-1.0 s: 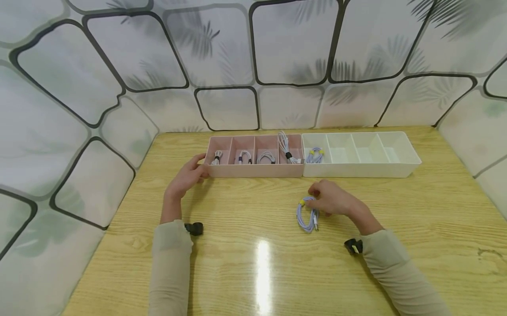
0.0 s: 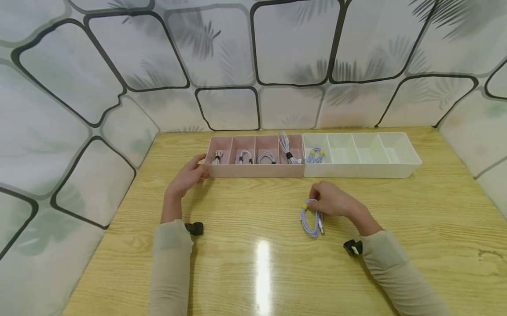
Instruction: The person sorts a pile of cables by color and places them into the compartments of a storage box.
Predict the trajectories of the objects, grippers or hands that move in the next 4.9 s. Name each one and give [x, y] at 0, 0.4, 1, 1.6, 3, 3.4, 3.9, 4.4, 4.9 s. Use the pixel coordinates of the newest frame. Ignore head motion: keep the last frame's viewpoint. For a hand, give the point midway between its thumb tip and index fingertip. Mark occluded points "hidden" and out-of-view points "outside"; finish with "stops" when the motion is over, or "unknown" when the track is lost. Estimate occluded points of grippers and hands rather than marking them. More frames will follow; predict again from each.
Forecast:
coiled lavender cable with yellow tie: [312, 219] [311, 214] [312, 209] [313, 205] [327, 190] [335, 179] [347, 164] [354, 150] [351, 146]
right hand: [308, 203] [308, 198] [310, 193] [311, 193] [325, 178] [334, 168] [347, 154] [355, 140] [353, 136]

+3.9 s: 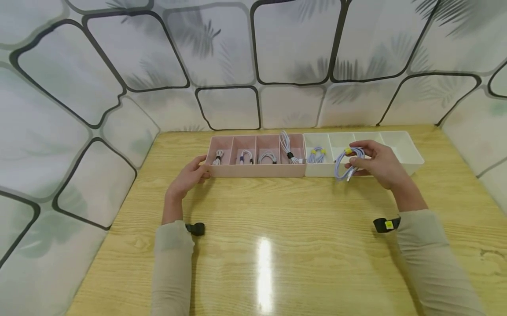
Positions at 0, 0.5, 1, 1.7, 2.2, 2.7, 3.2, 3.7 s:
coiled lavender cable with yellow tie: [349, 164] [355, 149] [352, 146] [348, 149] [348, 149] [347, 149] [346, 151] [344, 155]
right hand: [348, 154] [357, 140] [355, 136] [349, 138] stops

